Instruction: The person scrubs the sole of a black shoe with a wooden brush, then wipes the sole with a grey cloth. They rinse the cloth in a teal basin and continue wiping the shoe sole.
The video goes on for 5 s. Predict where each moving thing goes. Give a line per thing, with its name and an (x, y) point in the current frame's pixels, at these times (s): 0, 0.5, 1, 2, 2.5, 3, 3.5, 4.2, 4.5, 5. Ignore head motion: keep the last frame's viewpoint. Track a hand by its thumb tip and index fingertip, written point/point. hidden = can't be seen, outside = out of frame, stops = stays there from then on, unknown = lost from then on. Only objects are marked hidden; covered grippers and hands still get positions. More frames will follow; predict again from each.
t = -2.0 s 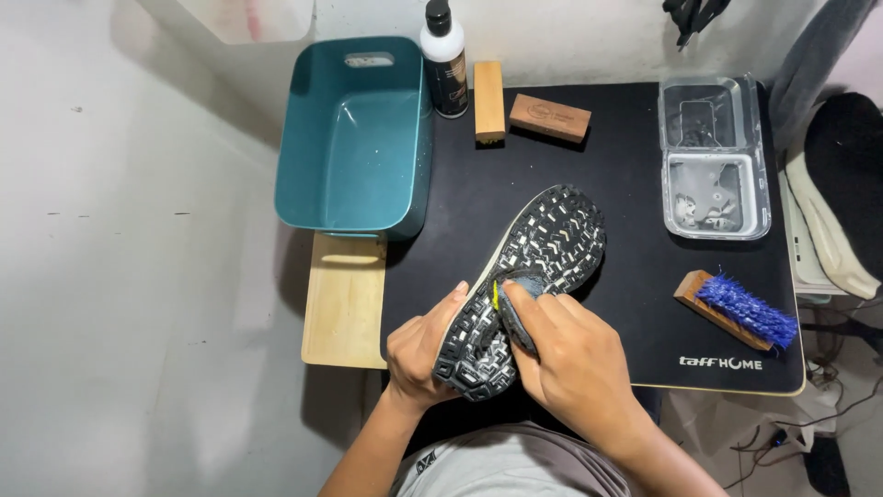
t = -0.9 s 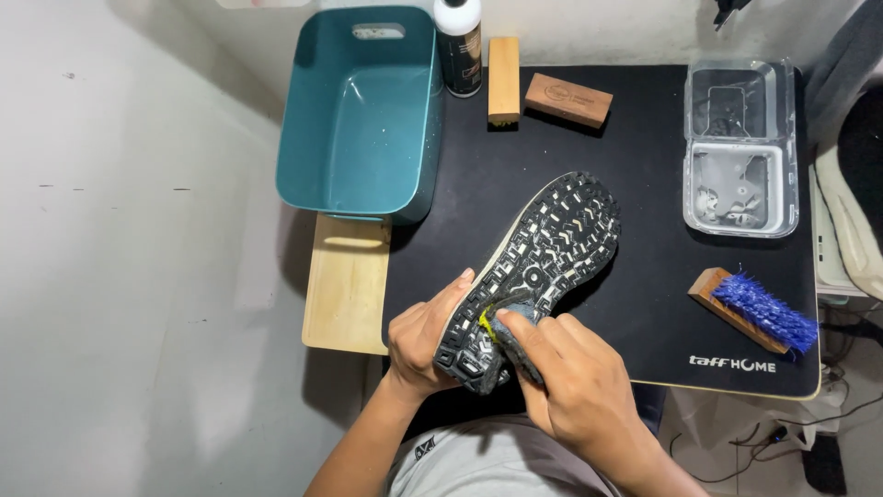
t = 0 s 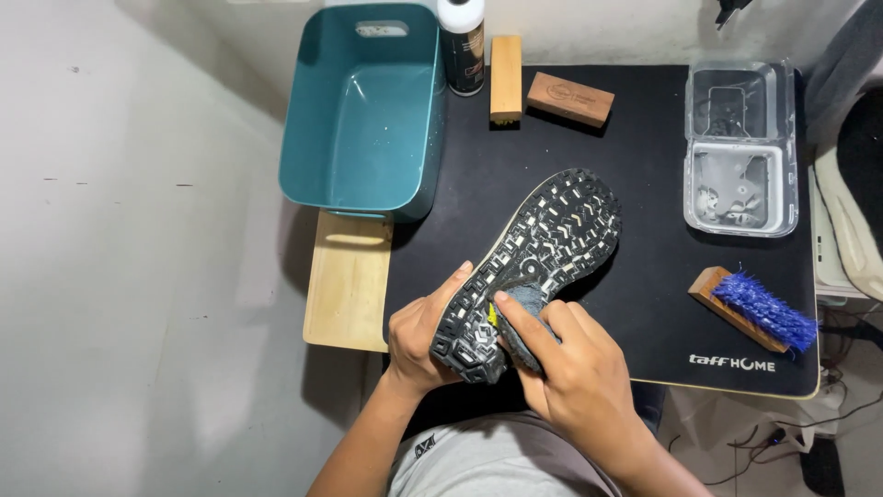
grey and yellow cloth: (516, 323) (538, 329) (569, 301) (540, 329) (510, 328) (521, 356) (502, 343) (484, 357) (499, 364) (594, 301)
right hand: (512, 339)/(499, 297) (558, 342)/(519, 313) (588, 329)/(556, 285) (525, 331)/(528, 316) (496, 334)/(497, 308) (505, 361)/(511, 344) (507, 358)/(483, 341) (496, 374)/(467, 343) (514, 384)/(483, 362) (591, 314)/(584, 285)

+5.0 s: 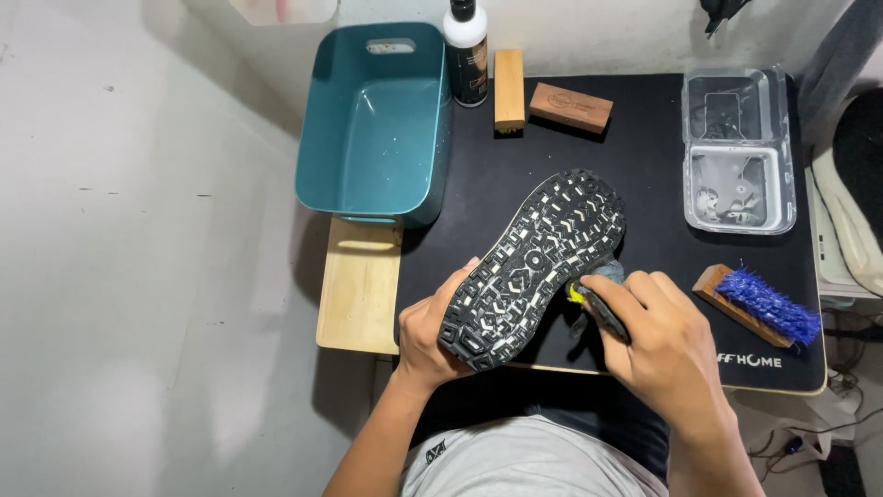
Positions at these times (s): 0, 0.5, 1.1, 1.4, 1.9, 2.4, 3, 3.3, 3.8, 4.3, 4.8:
grey and yellow cloth: (597, 295) (523, 337) (566, 282) (597, 249) (544, 264) (547, 249) (559, 260) (567, 290) (619, 327) (618, 323) (640, 315)
left hand: (494, 337)/(465, 269) (493, 331)/(470, 267) (510, 332)/(476, 271) (506, 333)/(476, 271) (503, 332)/(477, 269) (500, 330)/(471, 267) (504, 333)/(479, 273) (499, 323)/(482, 273) (503, 338)/(471, 275) (508, 333)/(481, 271) (518, 341)/(494, 274)
right hand: (595, 309)/(587, 280) (535, 363)/(509, 341) (576, 291)/(552, 276) (594, 245)/(586, 234) (535, 274)/(530, 255) (541, 278)/(543, 245) (547, 272)/(557, 253) (555, 297)/(558, 282) (646, 291)/(623, 279) (643, 287)/(621, 273) (677, 274)/(639, 273)

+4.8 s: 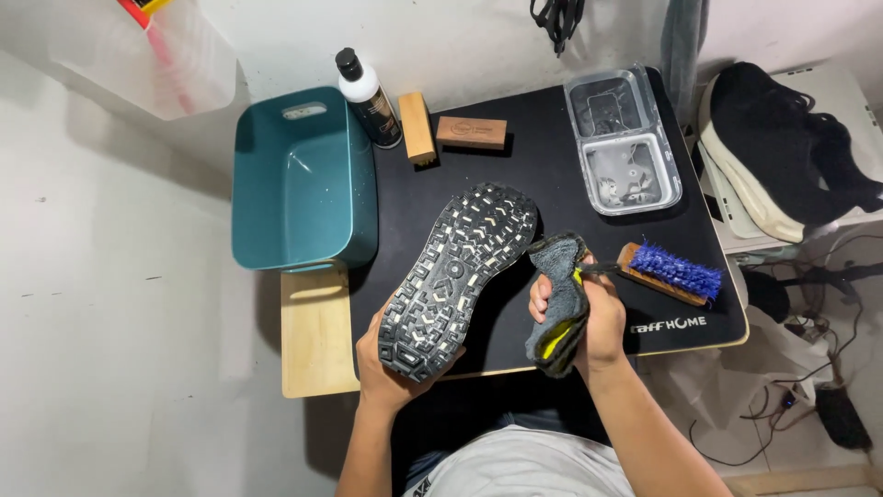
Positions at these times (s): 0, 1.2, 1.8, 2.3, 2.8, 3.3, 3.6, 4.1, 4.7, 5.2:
black shoe with treaded sole: (455, 279) (452, 269) (455, 267) (447, 268) (445, 272) (444, 277) (442, 280) (434, 287) (440, 281) (440, 272)
grey and yellow cloth: (560, 304) (553, 298) (554, 284) (550, 286) (545, 285) (542, 287) (543, 289) (540, 291) (540, 288) (560, 295)
left hand: (448, 349)/(415, 293) (433, 324)/(403, 279) (433, 318)/(410, 274) (430, 323)/(400, 274) (429, 331)/(398, 278) (429, 343)/(396, 285) (426, 348)/(393, 287) (426, 356)/(391, 292) (425, 353)/(393, 287) (421, 333)/(391, 283)
right hand: (583, 261)/(551, 267) (575, 254)/(550, 278) (595, 251)/(552, 265) (554, 274)/(545, 248) (549, 271)/(542, 252) (547, 271)/(542, 263) (551, 268)/(544, 266) (554, 267)/(535, 272) (560, 262)/(533, 270) (577, 259)/(538, 280)

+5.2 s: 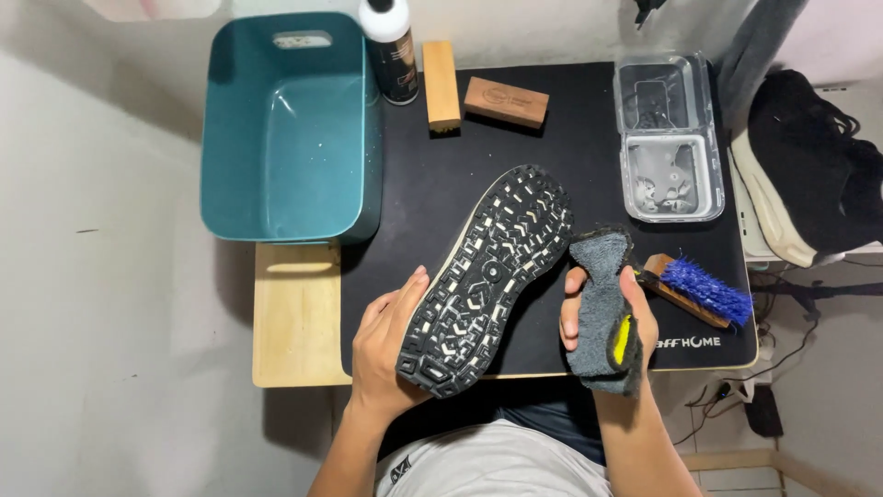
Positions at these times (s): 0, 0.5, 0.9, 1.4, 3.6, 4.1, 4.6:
black shoe with treaded sole: (487, 277) (486, 278) (488, 282) (488, 288) (467, 316) stops
grey and yellow cloth: (603, 309) (601, 310) (600, 317) (604, 327) (601, 287) (372, 124) (175, 166)
left hand: (453, 346)/(419, 282) (462, 363)/(424, 288) (470, 373)/(429, 295) (483, 388)/(420, 304) outside (359, 407)/(263, 231) (13, 90)/(125, 126)
right hand: (627, 271)/(579, 289) (624, 270)/(576, 300) (626, 278)/(584, 300) (634, 286)/(594, 302) (658, 287)/(613, 278) (485, 111)/(426, 125) (205, 167)/(199, 146)

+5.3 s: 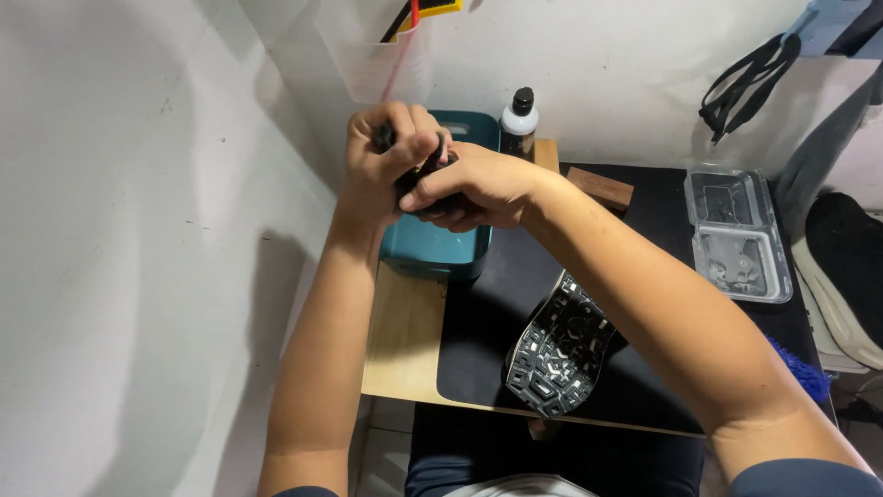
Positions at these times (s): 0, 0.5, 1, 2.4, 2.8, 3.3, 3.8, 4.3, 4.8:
grey and yellow cloth: (425, 171) (429, 159) (423, 146) (426, 162) (415, 166) (419, 161) (426, 179) (430, 173) (431, 169)
left hand: (437, 135)/(405, 163) (416, 134)/(410, 144) (409, 89)/(413, 115) (393, 140)/(400, 139) (391, 156)/(399, 142) (399, 110)/(395, 135) (474, 139)/(413, 159) (401, 159)/(388, 155) (402, 158)/(411, 155)
right hand: (405, 205)/(424, 200) (420, 181)/(437, 190) (418, 177)/(443, 180) (433, 165)/(435, 170) (430, 159)/(433, 165) (431, 185)/(424, 168) (411, 229)/(429, 208) (434, 180)/(434, 177) (434, 153)/(440, 163)

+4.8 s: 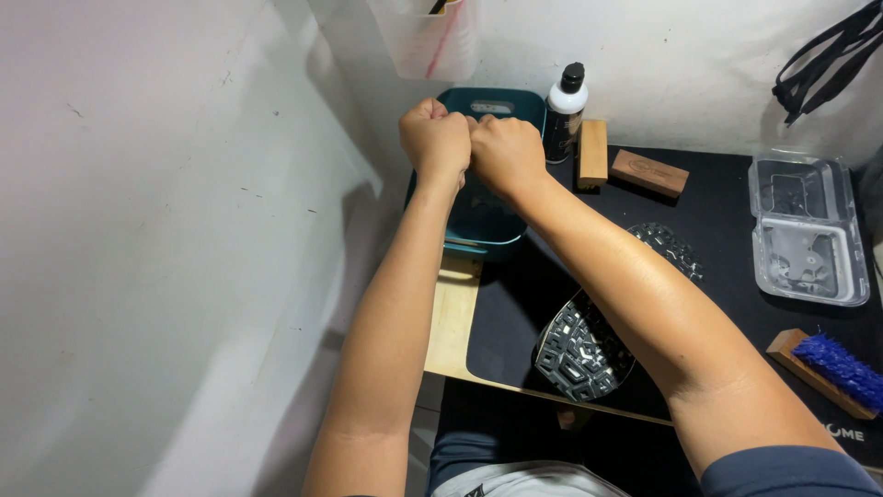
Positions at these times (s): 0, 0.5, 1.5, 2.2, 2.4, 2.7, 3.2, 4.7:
grey and yellow cloth: (470, 146) (473, 141) (464, 283) (465, 293) (447, 293) (422, 298) (518, 331) (729, 345)
left hand: (443, 134)/(452, 131) (465, 96)/(455, 112) (475, 286)/(456, 276) (456, 314)/(464, 285) (450, 301)/(438, 282) (429, 302)/(402, 285) (506, 330)/(501, 305) (667, 371)/(623, 316)
right hand: (475, 131)/(481, 141) (496, 152)/(480, 111) (509, 184)/(513, 127) (669, 251)/(675, 213) (713, 288)/(722, 259) (705, 340)/(700, 319) (648, 396)/(635, 369) (759, 366)/(734, 329)

